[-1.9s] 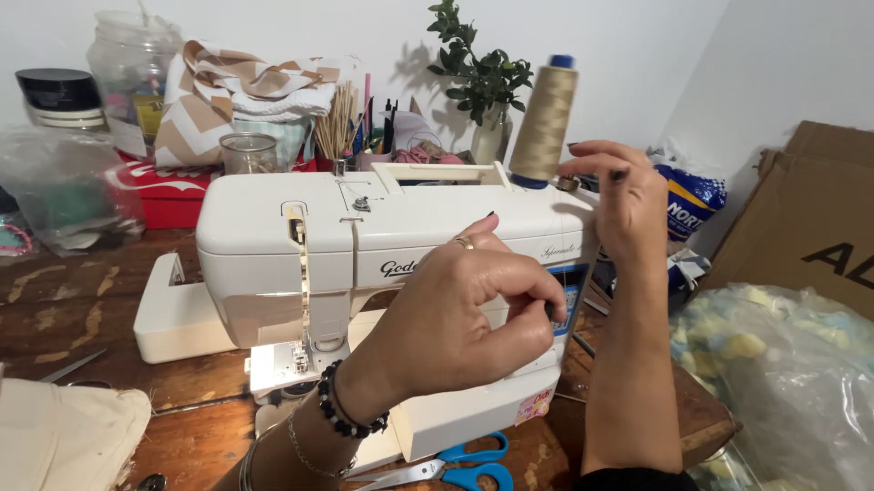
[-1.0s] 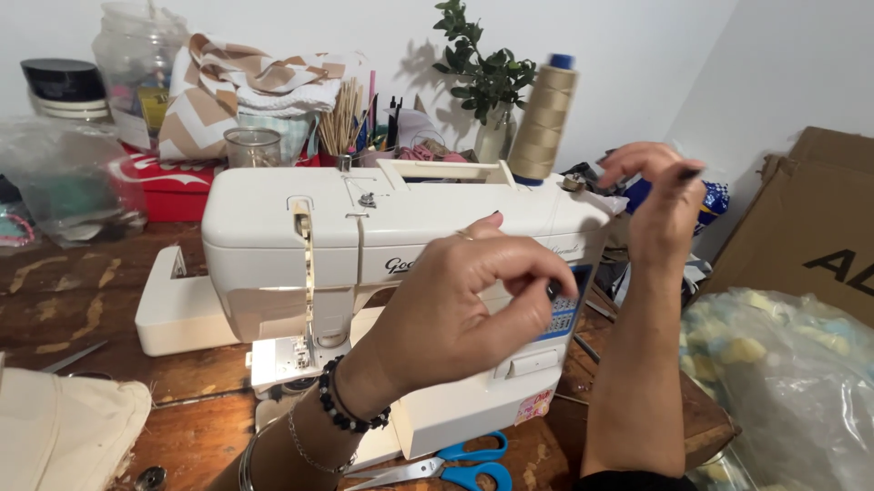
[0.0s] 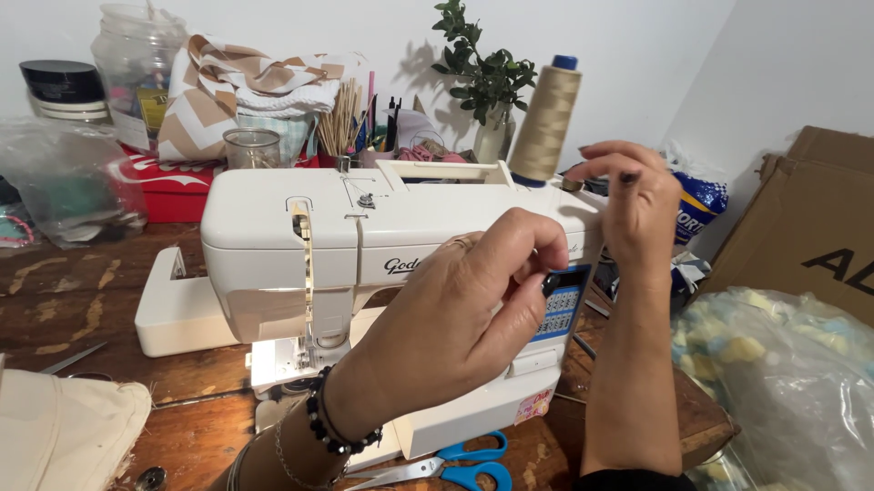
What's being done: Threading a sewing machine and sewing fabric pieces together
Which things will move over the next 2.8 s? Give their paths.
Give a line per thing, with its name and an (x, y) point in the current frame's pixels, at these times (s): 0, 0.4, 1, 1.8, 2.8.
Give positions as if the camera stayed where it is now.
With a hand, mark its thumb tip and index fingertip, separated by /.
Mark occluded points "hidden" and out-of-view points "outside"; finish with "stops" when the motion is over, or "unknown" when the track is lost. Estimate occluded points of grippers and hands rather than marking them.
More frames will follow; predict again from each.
left hand: (534, 288)/(552, 269) (539, 300)/(558, 277) (544, 305)/(563, 284) (548, 311)/(571, 293) (553, 336)/(591, 313)

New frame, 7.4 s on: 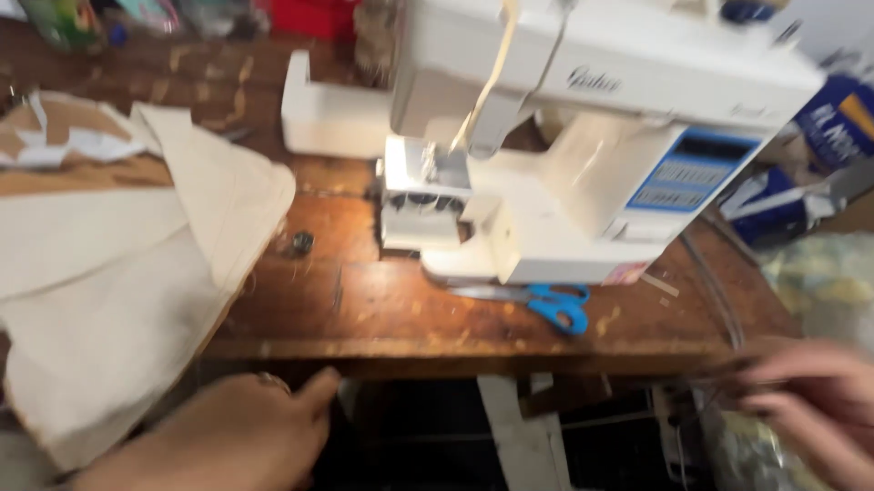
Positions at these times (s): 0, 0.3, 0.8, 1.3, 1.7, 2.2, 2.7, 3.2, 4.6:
small metal bobbin with beige thread: hidden (517, 375) (504, 358) (477, 342) (465, 345) (449, 348) (459, 350) (469, 344) (439, 369)
left hand: (323, 466)/(329, 424) (471, 473)/(463, 333) (457, 349)/(467, 351) (459, 337)/(471, 336) (431, 361)/(431, 345) (435, 343)/(452, 350) (438, 348)/(453, 352) (436, 339)/(449, 336) (432, 384)/(391, 358)
right hand: (715, 420)/(692, 394) (521, 390)/(512, 369) (497, 366)/(512, 347) (476, 348)/(482, 338) (446, 360)/(445, 344) (449, 348)/(452, 339) (456, 355)/(463, 345) (463, 354)/(473, 336) (466, 344)/(465, 347)

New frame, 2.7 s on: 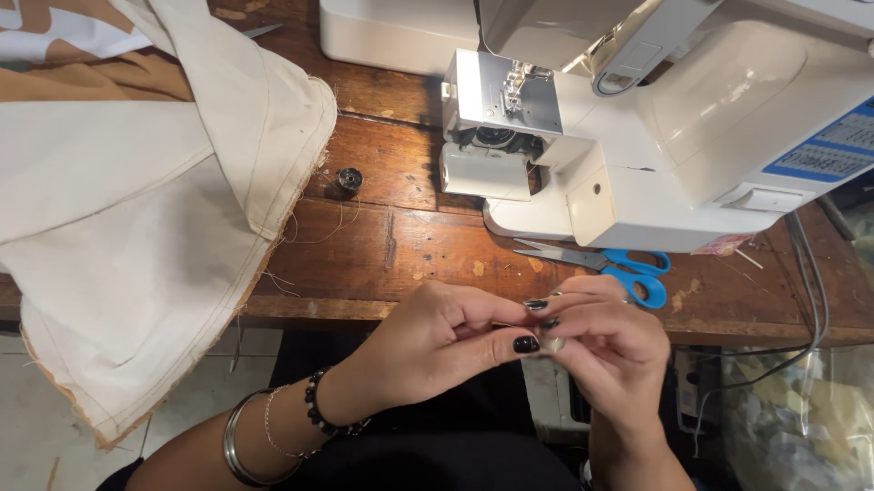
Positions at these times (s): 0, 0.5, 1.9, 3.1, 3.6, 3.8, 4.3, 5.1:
small metal bobbin with beige thread: (550, 342) (562, 336) (536, 371) (564, 391) (556, 372) (558, 397) (555, 370) (515, 335)
left hand: (533, 343)/(543, 344) (530, 332)/(541, 326) (522, 384)/(480, 355) (546, 392)/(494, 356) (544, 386)/(484, 350) (544, 399)/(499, 367) (542, 390)/(539, 340) (500, 354)/(525, 312)
right hand: (543, 346)/(550, 333) (548, 342)/(562, 322) (556, 333)/(551, 333) (572, 369)/(574, 369) (560, 391)/(568, 388) (577, 362)/(580, 358) (561, 384)/(565, 377) (534, 329)/(533, 327)

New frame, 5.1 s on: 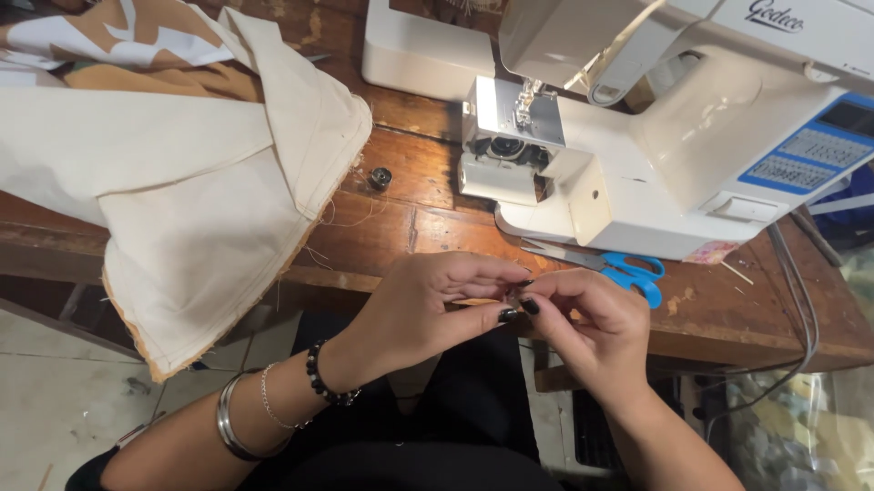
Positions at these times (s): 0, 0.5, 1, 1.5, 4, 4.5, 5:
small metal bobbin with beige thread: (516, 300) (506, 272) (507, 273) (516, 286) hidden hidden hidden
left hand: (502, 315)/(525, 278) (495, 289)/(505, 258) (494, 290)/(502, 264) (503, 299)/(506, 276) unknown
right hand: (533, 297)/(532, 297) (518, 272)/(517, 275) (522, 264)/(524, 266) (531, 258)/(532, 261) unknown

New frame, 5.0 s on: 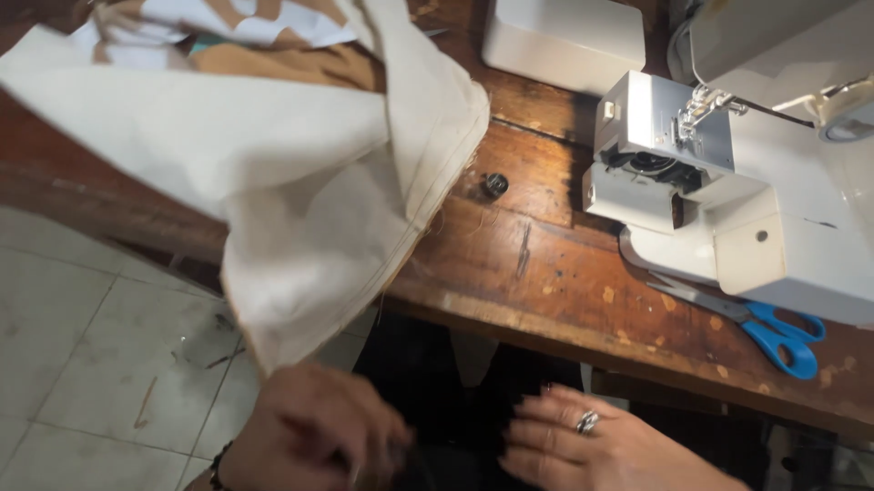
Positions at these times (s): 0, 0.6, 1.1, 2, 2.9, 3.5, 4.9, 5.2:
small metal bobbin with beige thread: hidden (470, 290) (528, 267) (599, 276) hidden hidden hidden hidden
dark metal bobbin case: (496, 184) (502, 202) (541, 264) (600, 277) (630, 297) (580, 255) (583, 263) (577, 255)
left hand: (340, 478)/(363, 466) (476, 303)/(470, 271) (524, 286)/(500, 254) (586, 312)/(575, 298) (617, 309)/(639, 249) (585, 274)/(580, 235) (573, 268)/(590, 250) (565, 260)/(586, 245)
right hand: (545, 488)/(517, 467) (490, 218)/(486, 191) (537, 276)/(552, 237) (600, 300)/(669, 258) (643, 296)/(663, 249) (624, 314)/(630, 302) (636, 306)/(623, 316) (621, 309)/(608, 312)

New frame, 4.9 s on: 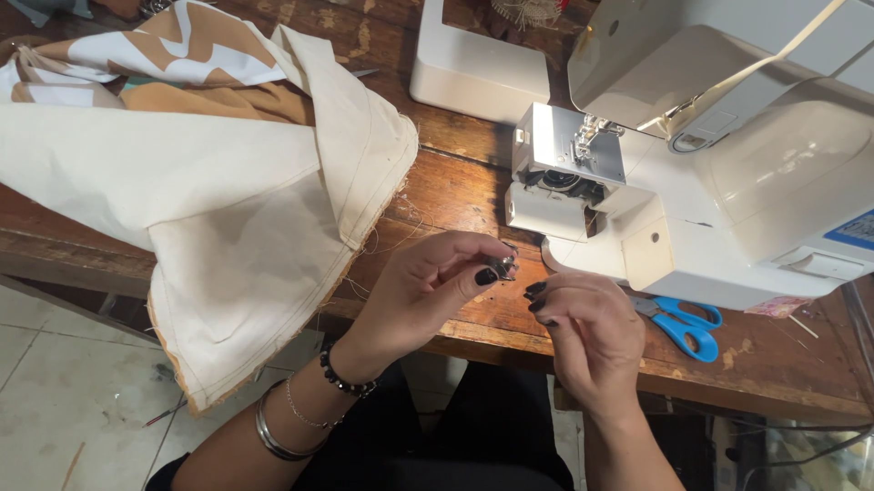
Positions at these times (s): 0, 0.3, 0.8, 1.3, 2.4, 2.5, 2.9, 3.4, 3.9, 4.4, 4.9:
dark metal bobbin case: (500, 267) (491, 260) (477, 285) hidden hidden hidden hidden hidden hidden hidden hidden
left hand: (493, 273)/(507, 256) (483, 266)/(500, 250) (479, 312)/(491, 270) (541, 351)/(566, 346) (561, 193)/(556, 199) (561, 193)/(557, 201) (579, 176)/(568, 188) (563, 179)/(568, 118) (558, 180)/(572, 112) (618, 289)/(601, 269) (578, 161)/(564, 166)
right hand: (552, 304)/(542, 314) (542, 309)/(532, 313) (510, 431)/(484, 426) (601, 272)/(583, 263) (749, 314)/(749, 311) (748, 312)/(750, 309) (681, 232)/(684, 230) (742, 307)/(744, 304) (755, 313)/(762, 307) (570, 336)/(565, 332) (637, 163)/(642, 158)

